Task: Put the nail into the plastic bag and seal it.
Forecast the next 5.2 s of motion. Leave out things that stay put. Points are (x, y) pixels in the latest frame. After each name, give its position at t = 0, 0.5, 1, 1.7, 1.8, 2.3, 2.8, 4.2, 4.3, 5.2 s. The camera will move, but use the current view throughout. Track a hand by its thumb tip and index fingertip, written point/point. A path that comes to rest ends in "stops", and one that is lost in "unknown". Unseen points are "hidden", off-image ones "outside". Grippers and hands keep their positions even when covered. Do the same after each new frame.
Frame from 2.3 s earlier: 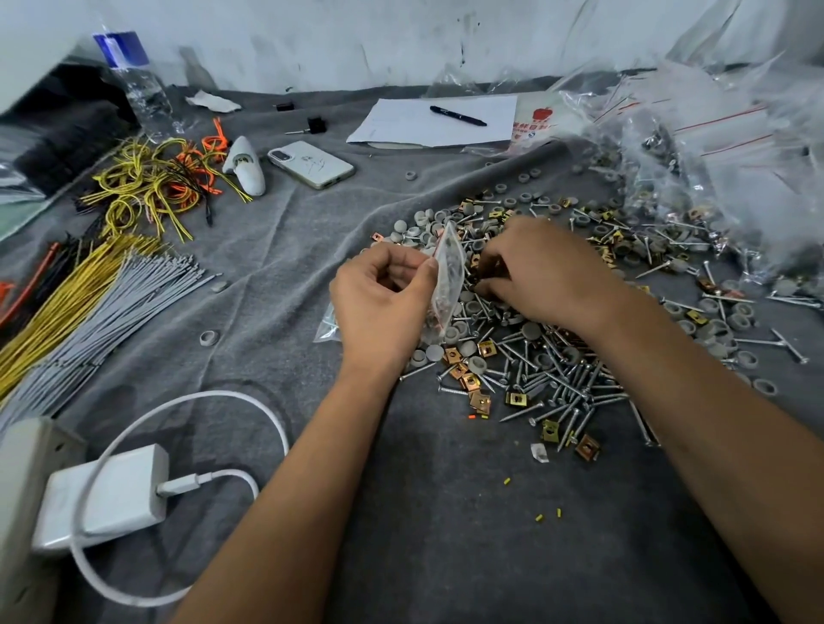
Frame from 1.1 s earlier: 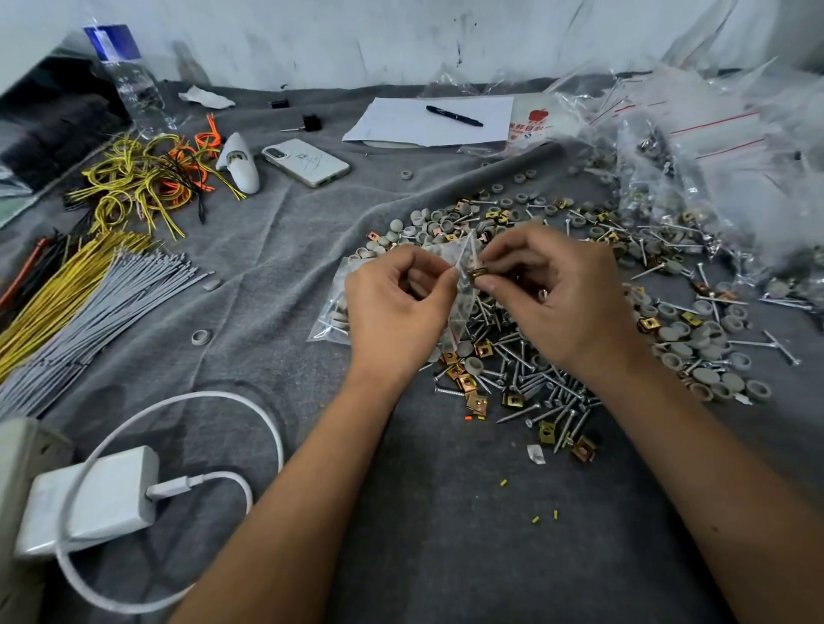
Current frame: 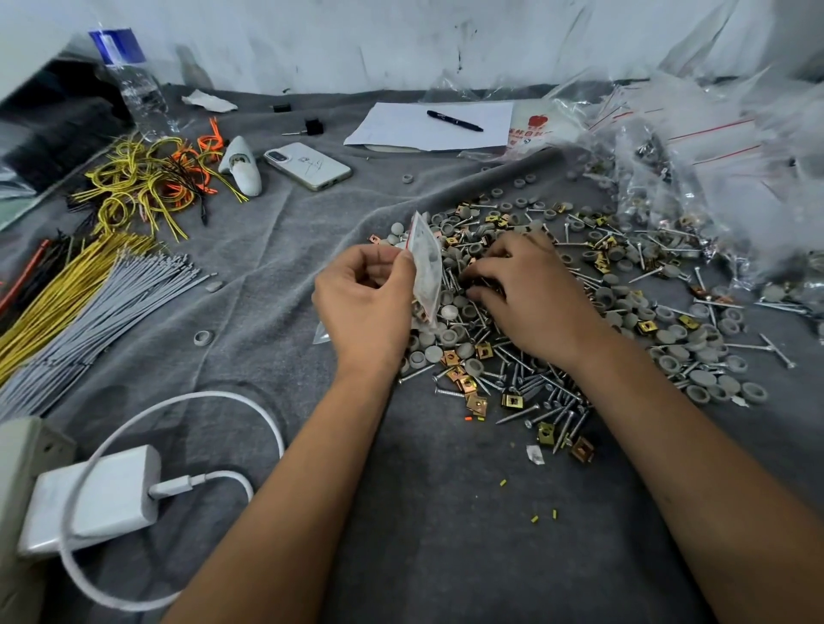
clear zip bag with red strip, well filled with hardware: (424, 270) (427, 270) (448, 278) (436, 262) (434, 262) (485, 223) (513, 229) (489, 319) (490, 320) (499, 355)
left hand: (402, 256)/(404, 259) (405, 259)/(408, 261) (438, 268)/(437, 272) (423, 254)/(426, 258) (411, 248)/(417, 254) (375, 229)/(405, 219) (447, 272)/(460, 283) (440, 256)/(434, 243) (459, 236)/(429, 214) (495, 265)/(493, 267)
right hand: (468, 284)/(465, 267) (470, 293)/(471, 275) (474, 264)/(469, 256) (431, 326)/(452, 314) (443, 308)/(451, 298) (576, 175)/(566, 173) (558, 206)/(545, 216) (544, 218)/(531, 223) (535, 222)/(525, 224) (510, 261)/(515, 256)

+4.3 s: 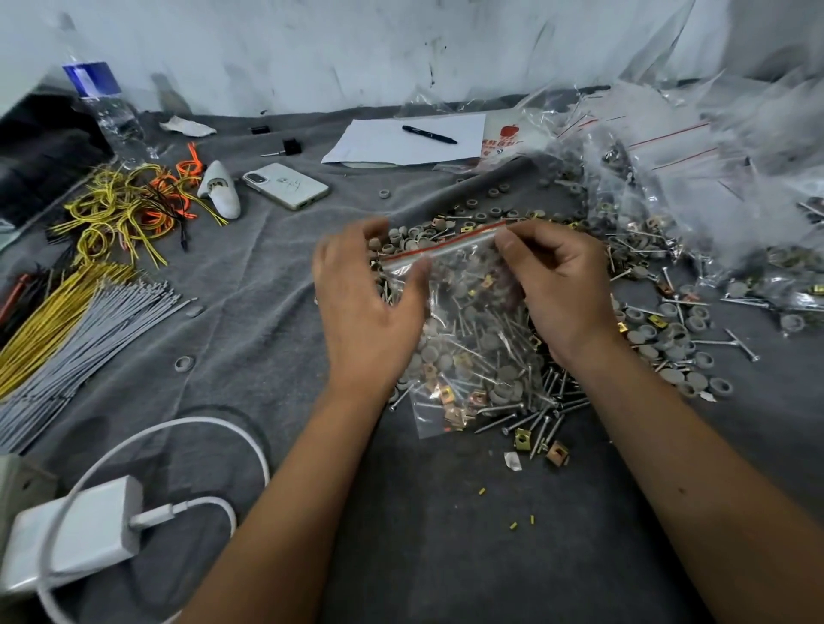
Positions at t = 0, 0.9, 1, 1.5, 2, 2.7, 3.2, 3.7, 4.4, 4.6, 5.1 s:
clear zip bag with red strip, well filled with hardware: (463, 332) (476, 365) (474, 364) (471, 366) (471, 364) (474, 355) (472, 352) (470, 345) (472, 339) (474, 332) (472, 313)
left hand: (427, 252)/(398, 232) (467, 278)/(465, 279) (470, 280)/(465, 281) (467, 293)/(460, 294) (473, 290)/(462, 292) (454, 283)/(450, 284) (452, 280)/(449, 281) (439, 271)/(437, 267) (432, 273)/(427, 270) (426, 271)/(424, 268) (412, 253)/(409, 252)
right hand: (501, 235)/(492, 237) (480, 273)/(485, 268) (479, 276)/(484, 271) (475, 282)/(480, 280) (473, 279)/(480, 279) (487, 269)/(491, 269) (494, 264)/(494, 264) (504, 254)/(505, 252) (514, 249)/(514, 250) (525, 241)/(523, 244) (491, 277)/(490, 281)

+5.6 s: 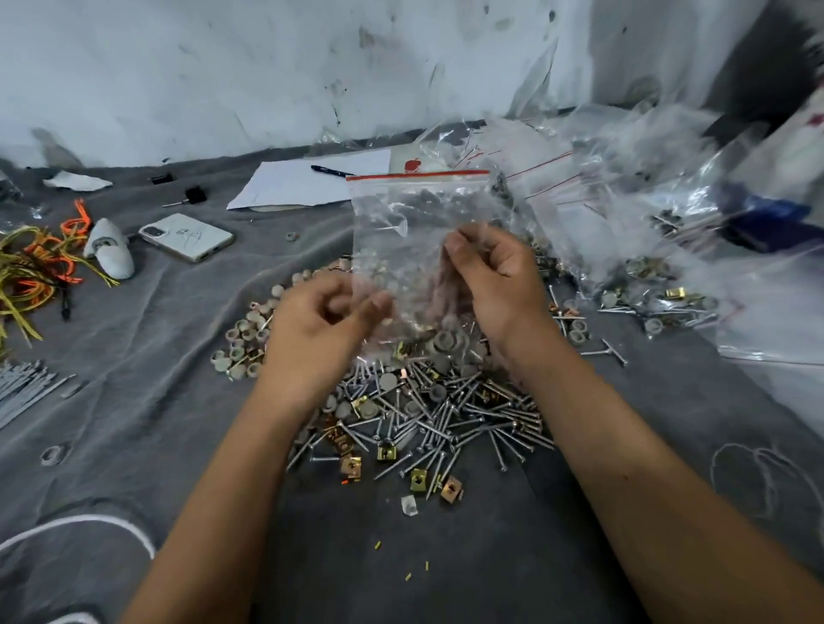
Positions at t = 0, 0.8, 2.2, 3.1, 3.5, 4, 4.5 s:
clear zip bag with red strip, well filled with hardware: (418, 257) (563, 243) stops
clear zip bag, nearly empty: hidden (746, 273) (186, 252) (358, 302) (350, 296) (371, 303) (352, 278)
left hand: (383, 296)/(383, 295) (668, 265)/(638, 244) (210, 277)/(206, 287) (371, 330)/(362, 319) (363, 315)/(359, 317) (354, 320)/(348, 319) (361, 303)/(349, 310)
right hand: (448, 241)/(441, 254) (736, 255)/(784, 249) (389, 271)/(403, 262) (382, 331)/(364, 340) (375, 336)/(362, 323) (402, 301)/(403, 308) (397, 292)/(402, 310)

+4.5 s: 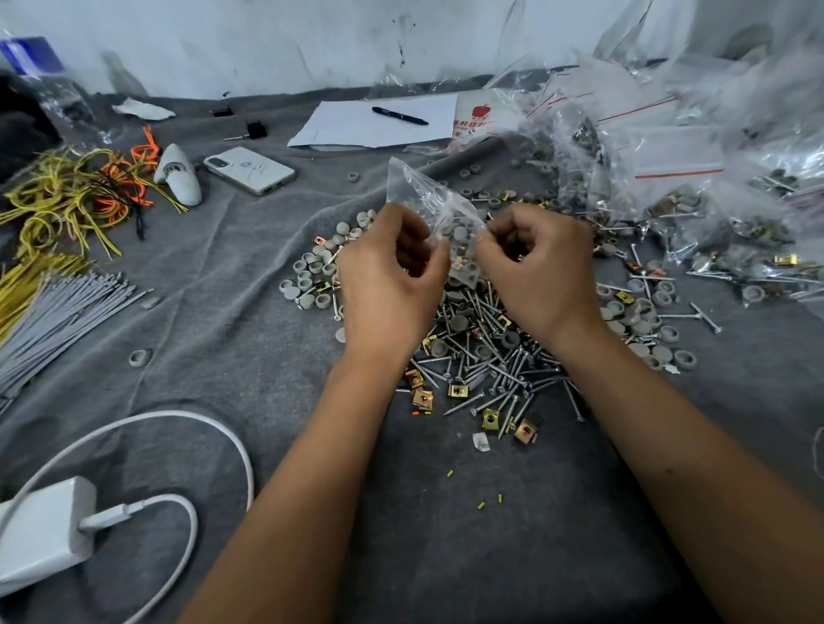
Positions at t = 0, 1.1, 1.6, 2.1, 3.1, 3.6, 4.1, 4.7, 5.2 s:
clear zip bag, nearly empty: (435, 208) (423, 252) (430, 264) (432, 262) (431, 259) (399, 241) (425, 257) (411, 250) (377, 245)
left hand: (441, 236)/(429, 243) (426, 258)/(428, 271) (415, 249)/(417, 263) (417, 254)/(418, 267) (417, 248)/(419, 262) (374, 239)/(382, 250) (431, 256)/(430, 270) (393, 241)/(397, 257) (361, 235)/(356, 245)
right hand: (481, 228)/(483, 248) (448, 253)/(448, 254) (453, 255)/(452, 245) (453, 342)/(457, 325) (455, 259)/(456, 245) (410, 355)/(413, 337) (445, 265)/(449, 256) (443, 266)/(452, 248) (347, 396)/(347, 384)

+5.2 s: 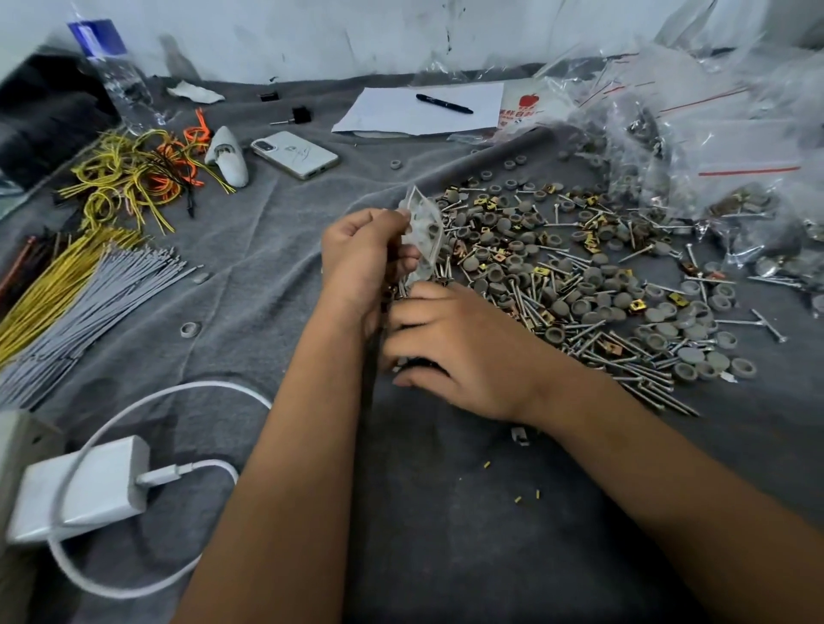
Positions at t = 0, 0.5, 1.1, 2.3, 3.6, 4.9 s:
clear zip bag, nearly empty: (422, 232) (431, 237) (452, 243) (460, 263) (458, 256) (454, 252)
left hand: (406, 222)/(402, 231) (416, 226)/(417, 236) (438, 232)/(441, 247) (453, 246)/(457, 265) (445, 238)/(443, 262) (438, 232)/(436, 255)
right hand: (388, 380)/(387, 368) (450, 358)/(454, 350) (459, 320)/(468, 305) (468, 257)/(461, 247) (465, 341)/(469, 324) (471, 269)/(486, 257)

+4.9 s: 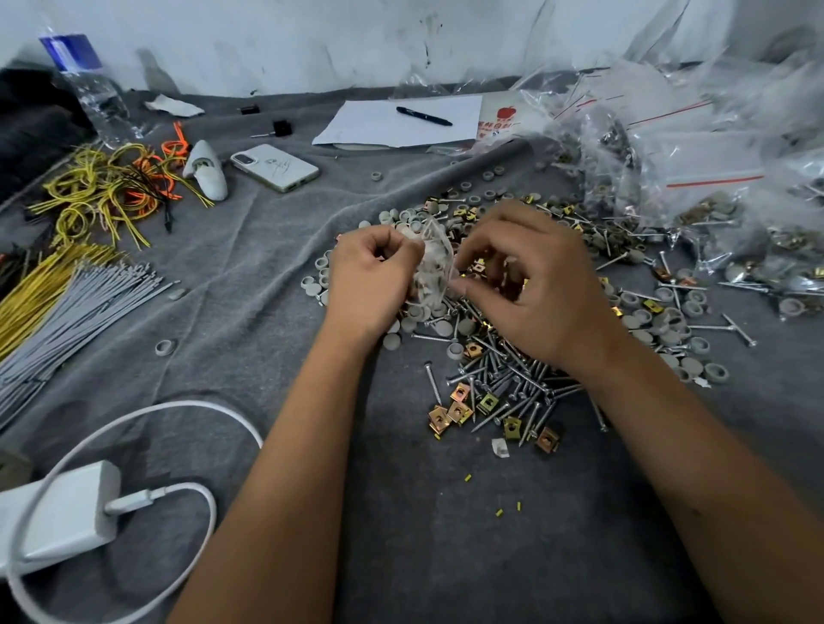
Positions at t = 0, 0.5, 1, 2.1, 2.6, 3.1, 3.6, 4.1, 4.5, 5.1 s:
clear zip bag, nearly empty: (433, 264) (432, 258) (445, 271) (440, 263) (443, 263) (452, 274) (456, 280) (446, 271) (447, 268) (458, 274)
silver nail: (433, 382) (445, 323) (456, 267) hidden hidden hidden hidden hidden hidden hidden
silver nail: hidden hidden hidden (465, 368) (465, 368) (465, 368) (465, 368) (465, 368) (446, 358) (471, 261)
left hand: (416, 244)/(415, 267) (419, 246)/(418, 266) (440, 248)/(435, 274) (431, 241)/(431, 263) (432, 241)/(434, 266) (455, 254)/(447, 279) (453, 251)/(446, 278) (442, 243)/(431, 275) (443, 247)/(436, 274) (454, 253)/(444, 279)
right hand: (448, 282)/(462, 269) (400, 367)/(425, 365) (469, 271)/(464, 258) (465, 382)/(454, 358) (447, 340)/(450, 338) (480, 263)/(484, 250) (474, 278)/(467, 262) (467, 370)/(462, 353) (451, 357)/(454, 353) (483, 263)/(486, 251)

